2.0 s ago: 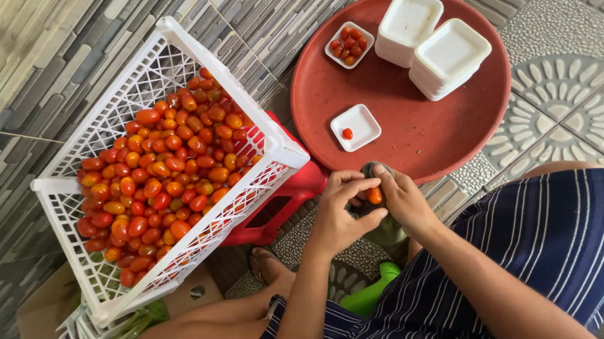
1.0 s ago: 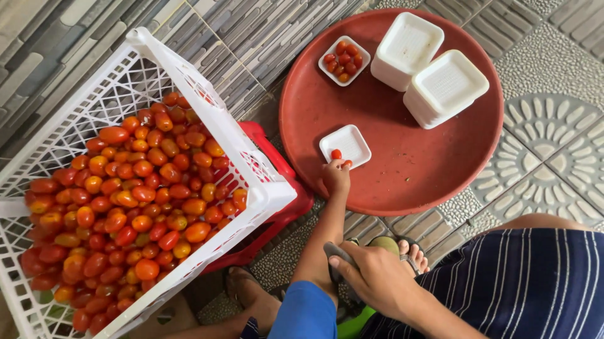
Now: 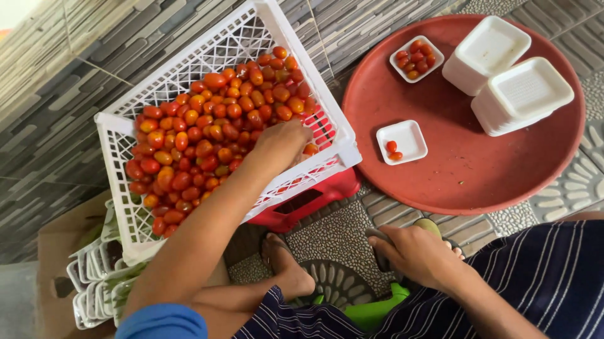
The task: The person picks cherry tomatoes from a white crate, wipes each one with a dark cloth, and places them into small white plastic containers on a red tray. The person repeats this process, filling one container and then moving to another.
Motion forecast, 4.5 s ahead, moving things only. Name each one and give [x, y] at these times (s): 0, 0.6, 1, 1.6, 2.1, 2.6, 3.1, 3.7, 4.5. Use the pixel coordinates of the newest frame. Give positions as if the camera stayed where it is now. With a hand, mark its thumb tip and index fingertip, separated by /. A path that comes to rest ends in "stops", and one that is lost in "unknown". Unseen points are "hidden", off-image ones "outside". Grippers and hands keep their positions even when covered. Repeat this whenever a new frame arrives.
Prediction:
dark grey and green cloth: [401, 247] [404, 219] [405, 214] [415, 241] [413, 233] [414, 201] [426, 266] [407, 247] [418, 228]
orange-red cherry tomato: hidden [355, 189] [382, 199] [419, 214] [425, 211] [401, 198] [431, 232] [396, 156] hidden
left hand: [301, 138]/[298, 149] [359, 209]/[356, 172] [402, 221]/[397, 207] [412, 222]/[436, 199] [426, 216]/[433, 191] [414, 205]/[408, 185] [431, 236]/[445, 221] [401, 158]/[398, 145] [400, 155]/[413, 146]
right hand: [371, 240]/[390, 250] [422, 181]/[397, 206] [407, 199]/[391, 180] [420, 181]/[404, 196] [423, 175]/[410, 188] [413, 190]/[405, 175] [407, 205]/[390, 219] [399, 212]/[383, 244] [399, 212]/[390, 241]

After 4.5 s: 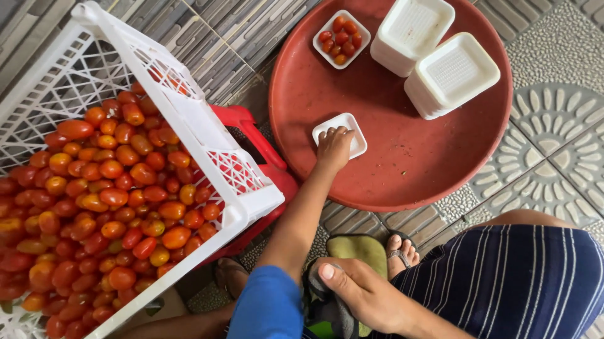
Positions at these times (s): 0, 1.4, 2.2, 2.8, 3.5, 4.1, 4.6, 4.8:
dark grey and green cloth: [347, 278] [324, 262] [358, 291] [358, 280] [344, 244] [367, 247] [370, 269] [366, 257]
orange-red cherry tomato: hidden [280, 283] [349, 299] [348, 290] [329, 244] [331, 167] [352, 149] [351, 150]
left hand: [341, 146]/[353, 134] [289, 282]/[288, 254] [354, 295]/[355, 274] [359, 294]/[360, 272] [341, 246]/[339, 231] [333, 172]/[330, 153] [351, 148]/[349, 150] [350, 150]/[346, 145]
right hand: [323, 268]/[322, 294] [336, 264]/[317, 238] [350, 224]/[346, 233] [350, 220]/[342, 233] [342, 223]/[343, 221] [323, 249]/[336, 245] [317, 285]/[335, 286] [316, 286]/[333, 284]

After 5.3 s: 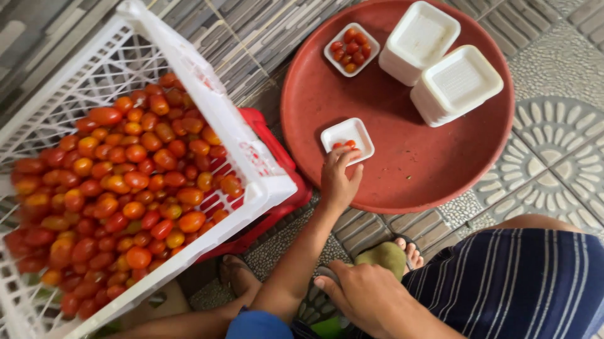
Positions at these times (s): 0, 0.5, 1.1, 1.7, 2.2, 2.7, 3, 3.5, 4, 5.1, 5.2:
dark grey and green cloth: [373, 264] [359, 292] [343, 284] [364, 255] [373, 290] [378, 265] [368, 280] [377, 269] [387, 249] [340, 323] [338, 323]
orange-red oval cherry tomato: hidden hidden [194, 193] [357, 268] [369, 285] [365, 277] [379, 266] [356, 149] [365, 143] [366, 148] [366, 148]
left hand: [359, 166]/[360, 153] [216, 189]/[199, 209] [214, 183]/[202, 164] [360, 267]/[360, 250] [373, 282]/[380, 258] [367, 275]/[381, 256] [375, 265]/[384, 252] [357, 155]/[350, 144] [362, 146]/[363, 147] [210, 189]/[209, 197] [204, 200]/[204, 196]
right hand: [318, 279]/[339, 281] [328, 283]/[349, 281] [340, 256]/[359, 274] [366, 230]/[348, 238] [361, 217]/[357, 228] [372, 212]/[356, 224] [370, 216]/[361, 229] [330, 275]/[340, 292] [347, 276]/[344, 287] [324, 286]/[333, 303] [322, 283]/[340, 300]

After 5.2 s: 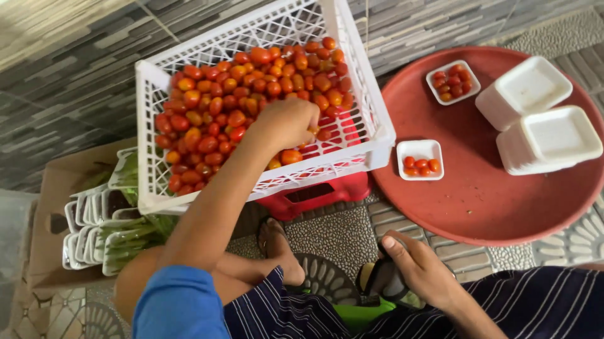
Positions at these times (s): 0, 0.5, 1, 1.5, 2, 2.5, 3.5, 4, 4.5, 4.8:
dark grey and green cloth: [387, 278] [393, 257] [422, 234] [439, 256] [428, 232] [432, 238] [420, 222] [423, 242] [421, 253] [431, 250]
plump orange-red cherry tomato: hidden [302, 118] [415, 215] [442, 228] [431, 214] [443, 217] [418, 212] [440, 224] [447, 229] [448, 223]
left hand: [308, 137]/[309, 134] [309, 126]/[296, 119] [411, 228]/[421, 203] [438, 240]/[455, 222] [431, 225]/[437, 204] [443, 228]/[443, 208] [416, 223]/[422, 201] [431, 240]/[443, 218] [437, 244]/[441, 228] [439, 234]/[446, 213]
right hand: [384, 237]/[393, 261] [415, 215]/[392, 227] [444, 210]/[421, 182] [455, 186]/[435, 207] [448, 197]/[430, 198] [449, 188]/[429, 196] [422, 206]/[419, 195] [439, 197]/[421, 208] [430, 192]/[412, 209] [439, 189]/[422, 209]

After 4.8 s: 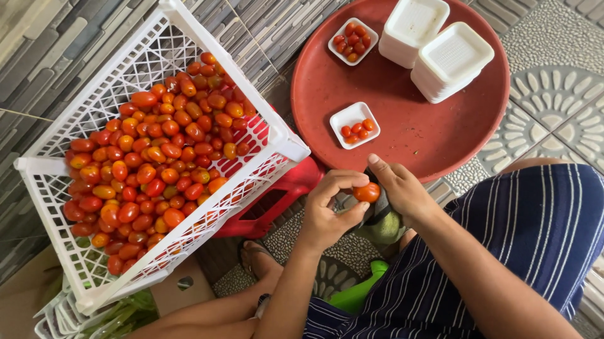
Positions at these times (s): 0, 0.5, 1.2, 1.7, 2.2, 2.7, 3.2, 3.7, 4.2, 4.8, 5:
dark grey and green cloth: [379, 215] [382, 223] [392, 203] [398, 189] [385, 215] [374, 253] [378, 242] [381, 188] [377, 219] [378, 201] [369, 198]
plump orange-red cherry tomato: [367, 192] [362, 186] [356, 124] [365, 118] stops
small orange cherry tomato: hidden hidden hidden hidden hidden hidden hidden [354, 183] [364, 184] [374, 184] [363, 186]
left hand: [371, 202]/[368, 181] [371, 196]/[355, 185] [354, 128]/[353, 120] [356, 123]/[365, 124] [361, 182]/[355, 166] [256, 162]/[252, 142] [233, 146]/[238, 133] [358, 193]/[358, 166] [383, 190]/[380, 174] [379, 190]/[382, 167] [370, 194]/[371, 184]
right hand: [361, 156]/[359, 179] [375, 168]/[368, 195] [348, 210]/[370, 225] [344, 218]/[363, 228] [351, 233]/[367, 237] [344, 226]/[368, 234] [341, 215]/[357, 220] [406, 148]/[382, 162] [380, 170]/[381, 170] [395, 157]/[378, 172] [374, 167]/[366, 173]

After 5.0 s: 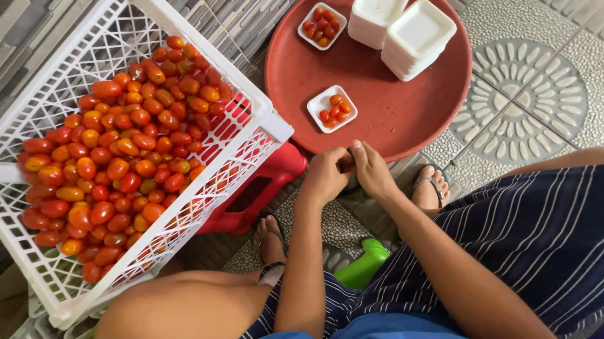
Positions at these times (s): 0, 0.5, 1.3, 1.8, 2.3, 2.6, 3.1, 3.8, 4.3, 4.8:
dark grey and green cloth: [353, 174] [344, 196] [375, 145] [412, 76] [405, 65] [432, 28] [427, 133] [429, 159] [433, 169] [415, 158]
small orange cherry tomato: [345, 162] [352, 157] [346, 109] hidden hidden hidden hidden [348, 110] [323, 104] [329, 110]
green plastic stool: [362, 266] [362, 266] [362, 266] [370, 278] [407, 255] [397, 280] stops
left hand: [354, 169]/[354, 160] [357, 164]/[350, 148] [345, 106]/[353, 108] [375, 270]/[364, 281] [407, 242]/[421, 237] [355, 109]/[354, 102] [441, 111]/[434, 103] [358, 112]/[347, 109] [323, 105]/[321, 103] [332, 106]/[325, 112]
right hand: [355, 142]/[347, 150] [348, 135]/[342, 157] [395, 129]/[384, 104] [446, 61]/[406, 51] [435, 34]/[433, 42] outside [417, 86]/[416, 84] [407, 130]/[418, 136] [402, 151]/[422, 153] [388, 150]/[403, 153]

